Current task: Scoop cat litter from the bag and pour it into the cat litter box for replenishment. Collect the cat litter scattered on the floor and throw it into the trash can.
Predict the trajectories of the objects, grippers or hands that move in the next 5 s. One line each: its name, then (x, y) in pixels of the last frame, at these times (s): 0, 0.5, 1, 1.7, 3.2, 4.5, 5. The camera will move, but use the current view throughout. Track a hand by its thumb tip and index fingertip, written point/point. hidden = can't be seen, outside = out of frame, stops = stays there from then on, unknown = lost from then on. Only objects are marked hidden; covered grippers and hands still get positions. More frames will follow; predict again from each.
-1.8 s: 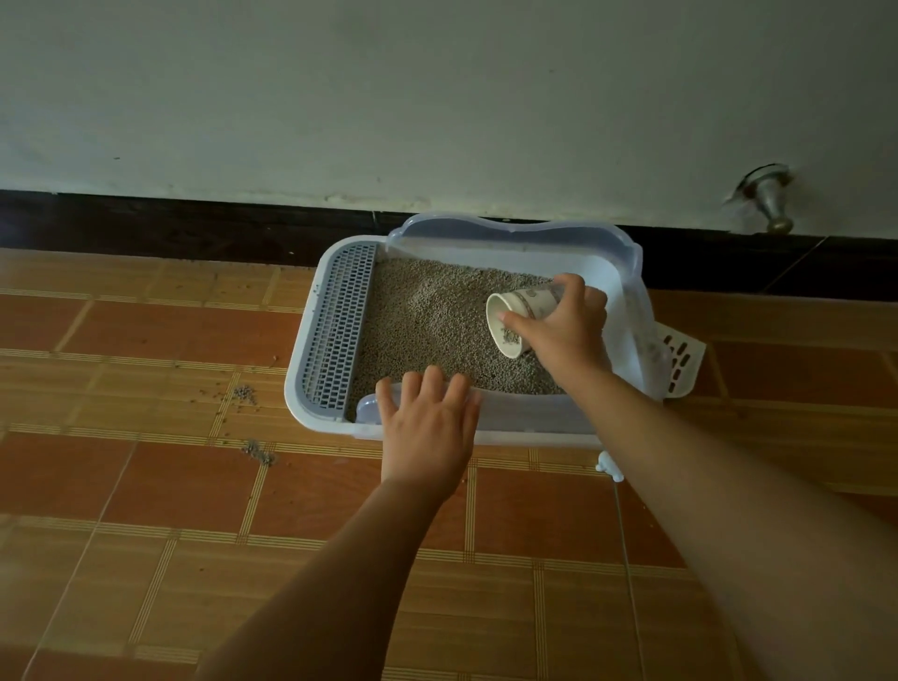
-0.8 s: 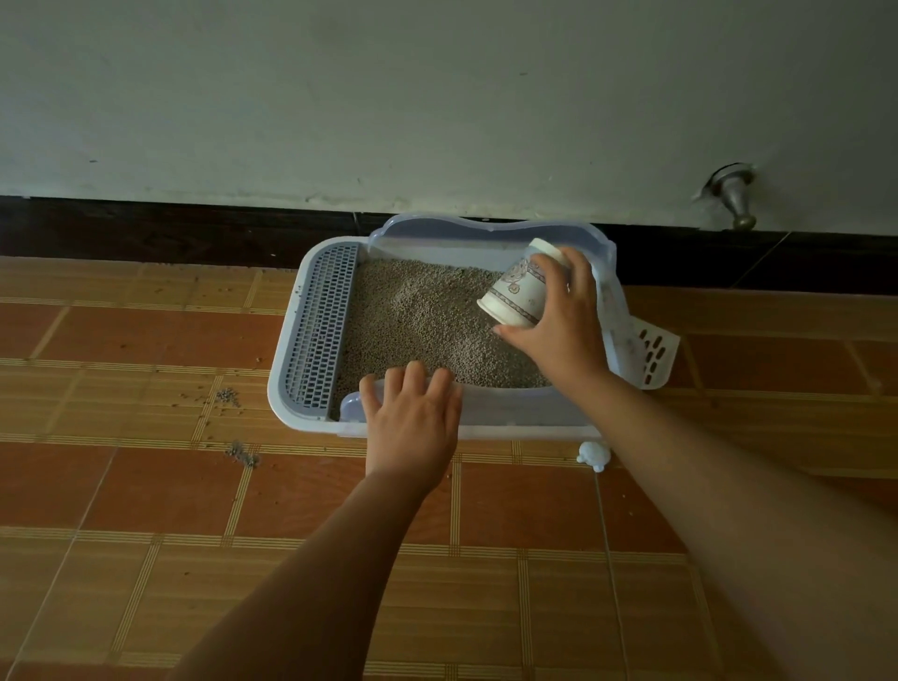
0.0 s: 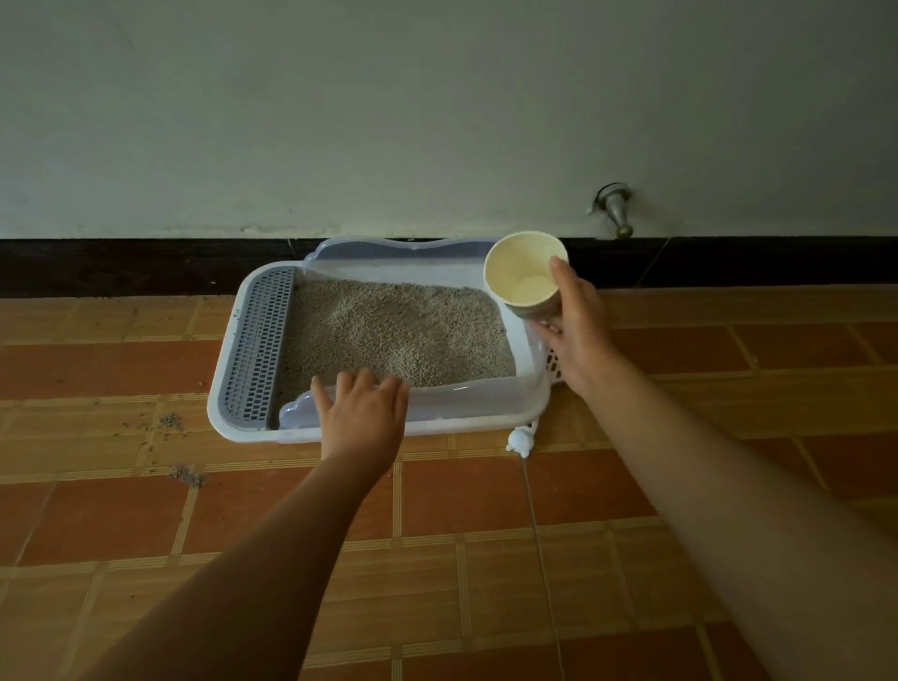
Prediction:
white paper cup: (526, 275) (595, 383) (582, 415) (578, 427) stops
left hand: (401, 382)/(396, 381) (415, 390)/(408, 385) (415, 390)/(409, 378) (408, 392)/(408, 362) (208, 542)/(206, 505) (160, 518)/(134, 484) (157, 518)/(138, 483)
right hand: (549, 266)/(546, 274) (608, 380)/(607, 384) (596, 402)/(596, 416) (581, 368)/(601, 334) (384, 501)/(389, 455) (246, 504)/(276, 449) (281, 489)/(319, 443)

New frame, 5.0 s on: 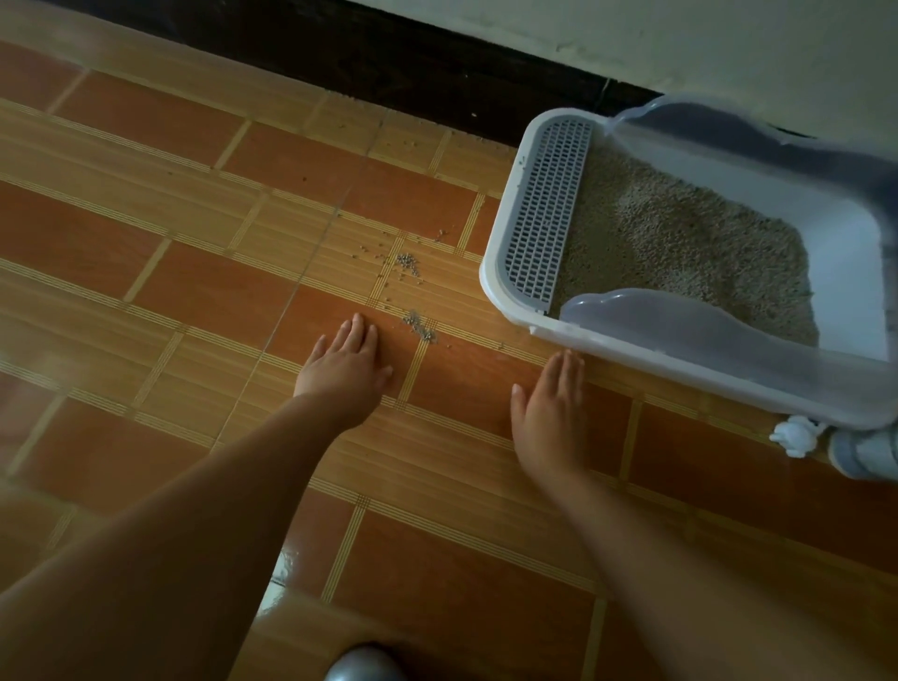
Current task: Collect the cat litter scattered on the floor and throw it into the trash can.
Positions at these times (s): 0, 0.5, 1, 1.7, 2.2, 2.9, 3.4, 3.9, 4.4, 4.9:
small pile of grey cat litter granules: (407, 263) (407, 263) (407, 263) (407, 263) (406, 262) (395, 261) (394, 264) (390, 260) (386, 256) (385, 254)
left hand: (389, 359)/(371, 316) (380, 361)/(369, 316) (368, 273)/(348, 230) (387, 278)/(384, 241) (352, 274)/(344, 241) (349, 275)/(345, 240) (352, 274)/(342, 235) stops
right hand: (516, 381)/(563, 347) (437, 372)/(480, 327) (428, 318)/(445, 273) (438, 259)/(457, 212) (412, 274)/(412, 223) (386, 276)/(407, 229) (370, 267)/(419, 250) (377, 251)/(402, 247) (380, 251)/(411, 250) (402, 255)/(410, 245)

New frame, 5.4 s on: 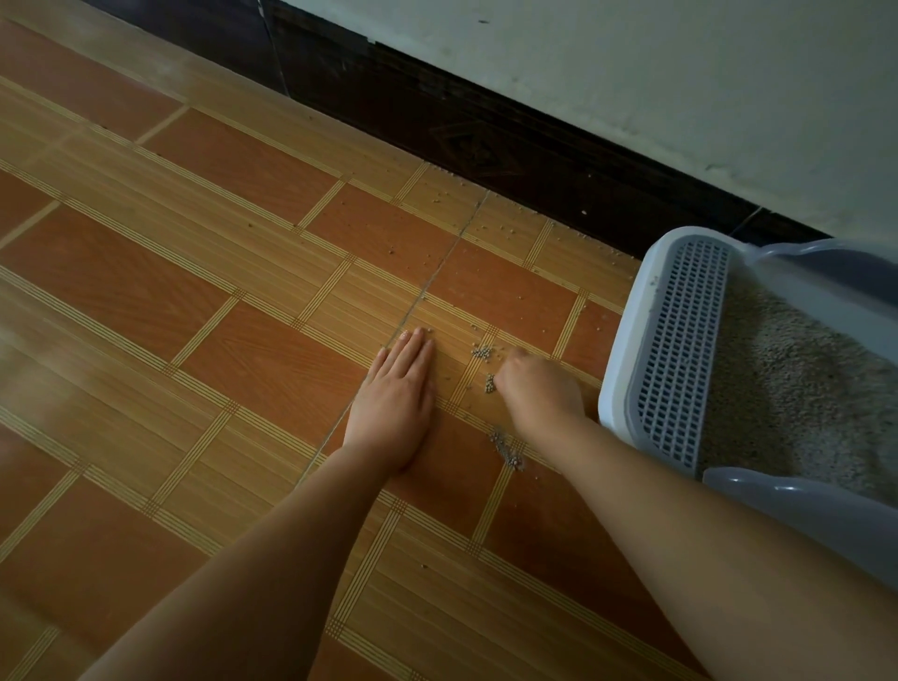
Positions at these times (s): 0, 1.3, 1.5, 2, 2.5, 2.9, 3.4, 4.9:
left hand: (434, 368)/(429, 321) (364, 355)/(411, 344) (366, 356)/(410, 339) (337, 353)/(374, 334) (344, 352)/(381, 333) stops
right hand: (531, 373)/(520, 358) (382, 356)/(391, 344) (374, 371)/(373, 357) (483, 315)/(498, 318) (473, 366)/(476, 350) (517, 360)/(542, 359) (478, 368)/(512, 368) (450, 324)/(450, 310)

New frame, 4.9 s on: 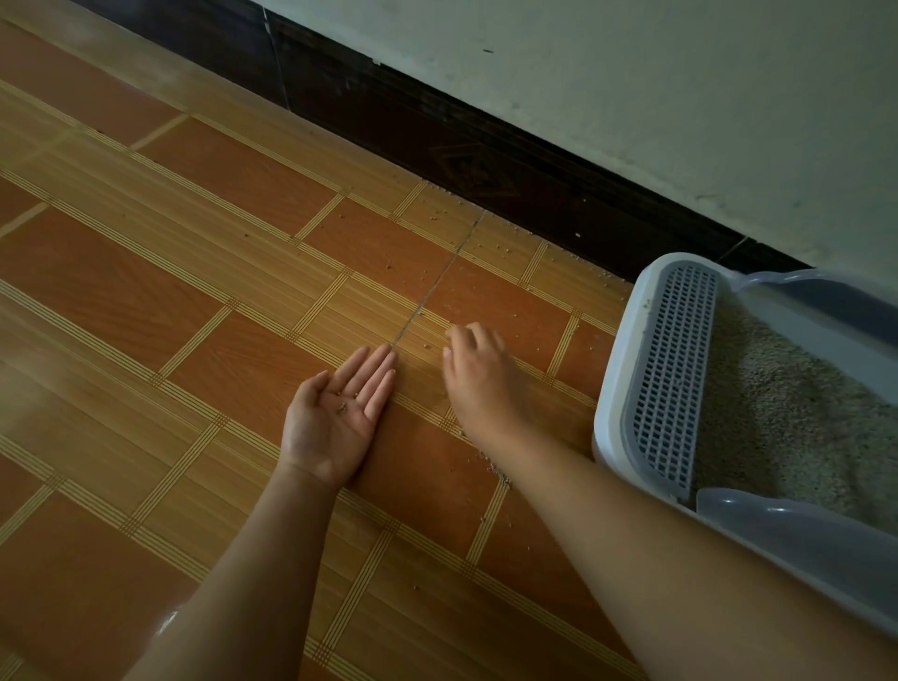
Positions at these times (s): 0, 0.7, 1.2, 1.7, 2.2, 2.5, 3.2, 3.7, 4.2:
small pile of grey cat litter granules: hidden (491, 406) (476, 407) (494, 427) (482, 430) (476, 431) (462, 434) (480, 420) (480, 420)
pinch of grey cat litter granules: (341, 409) (342, 407) (342, 408) (340, 418) (346, 439) (343, 432) (343, 440) (348, 449) (347, 440)
left hand: (342, 370)/(382, 345) (344, 371)/(387, 350) (345, 369)/(382, 348) (343, 384)/(384, 359) (342, 403)/(382, 376) (344, 402)/(381, 375) (345, 406)/(383, 379) stops
right hand: (448, 341)/(447, 327) (501, 420)/(508, 364) (465, 434)/(485, 372) (492, 460)/(531, 400) (446, 444)/(471, 378) (447, 387)/(456, 333) (457, 439)/(446, 391) (477, 444)/(502, 379) (503, 382)/(536, 333)

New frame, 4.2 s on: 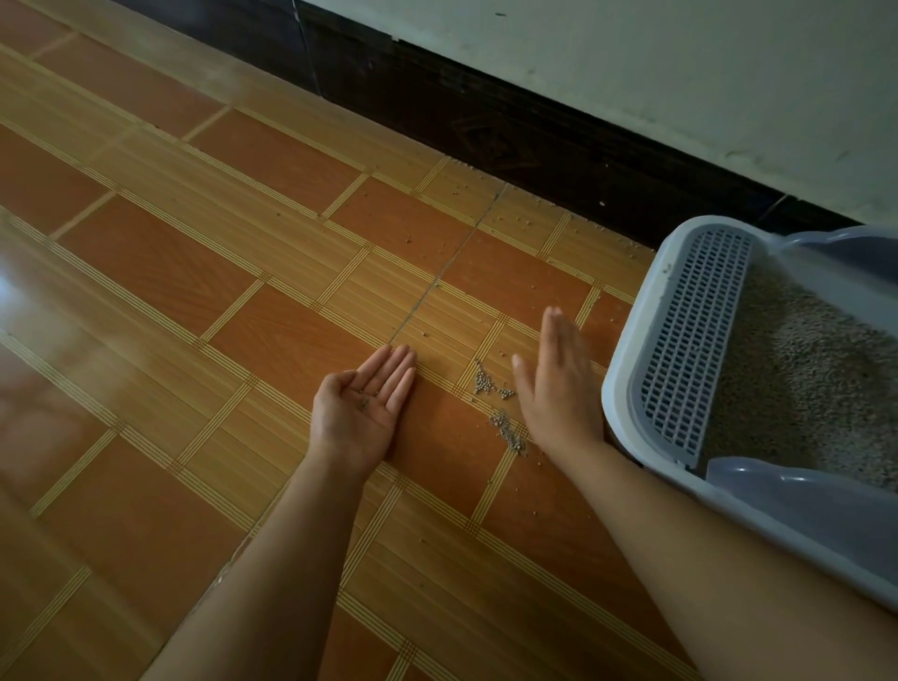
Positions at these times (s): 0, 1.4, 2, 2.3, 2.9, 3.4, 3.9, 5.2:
small pile of grey cat litter granules: (490, 388) (486, 389) (479, 384) (473, 381) (482, 390) (490, 398) hidden (472, 374)
pinch of grey cat litter granules: (362, 402) (362, 402) (362, 405) (365, 397) (381, 399) (377, 399) (374, 398) (379, 406)
left hand: (365, 373)/(401, 348) (364, 373)/(401, 346) (363, 375)/(400, 351) (368, 366)/(406, 342) (381, 370)/(419, 345) (385, 368)/(424, 345) (375, 370)/(409, 344) (380, 377)/(416, 350)
right hand: (514, 350)/(550, 302) (488, 423)/(515, 361) (467, 382)/(516, 362) (459, 375)/(499, 365) (478, 363)/(485, 361) (396, 363)/(401, 334) (470, 348)/(464, 323) (482, 379)/(496, 369)

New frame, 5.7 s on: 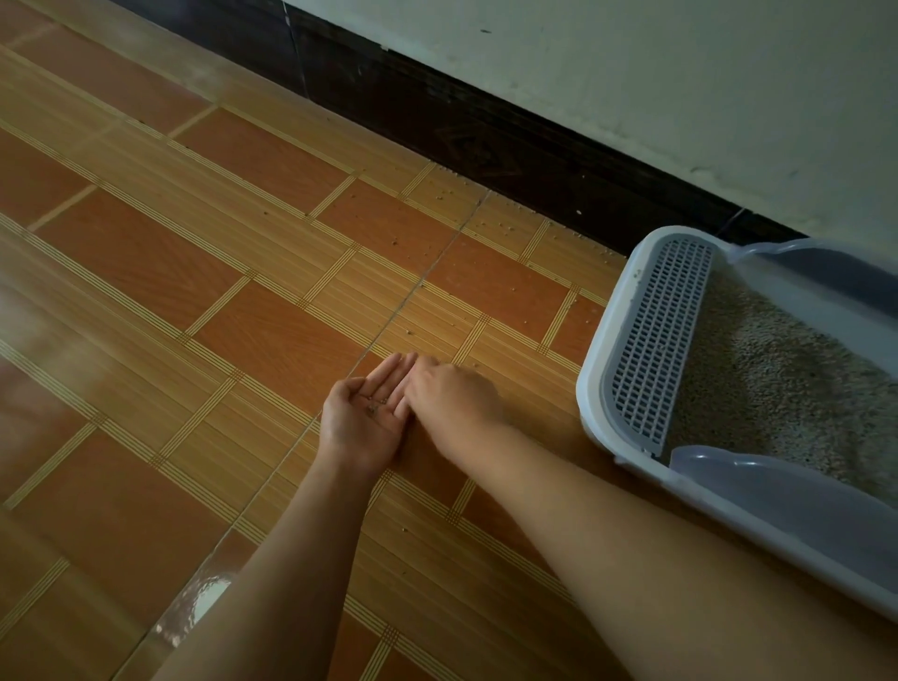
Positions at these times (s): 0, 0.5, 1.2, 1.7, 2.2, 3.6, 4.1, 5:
small pile of grey cat litter granules: hidden hidden (475, 407) (470, 400) hidden (475, 428) stops
right hand: (423, 368)/(432, 349) (432, 338)/(441, 336) (486, 404)/(490, 393) (451, 389)/(488, 377) (463, 376)/(472, 380) (491, 372)/(507, 386) (504, 373)/(506, 380) (495, 392)/(503, 426)

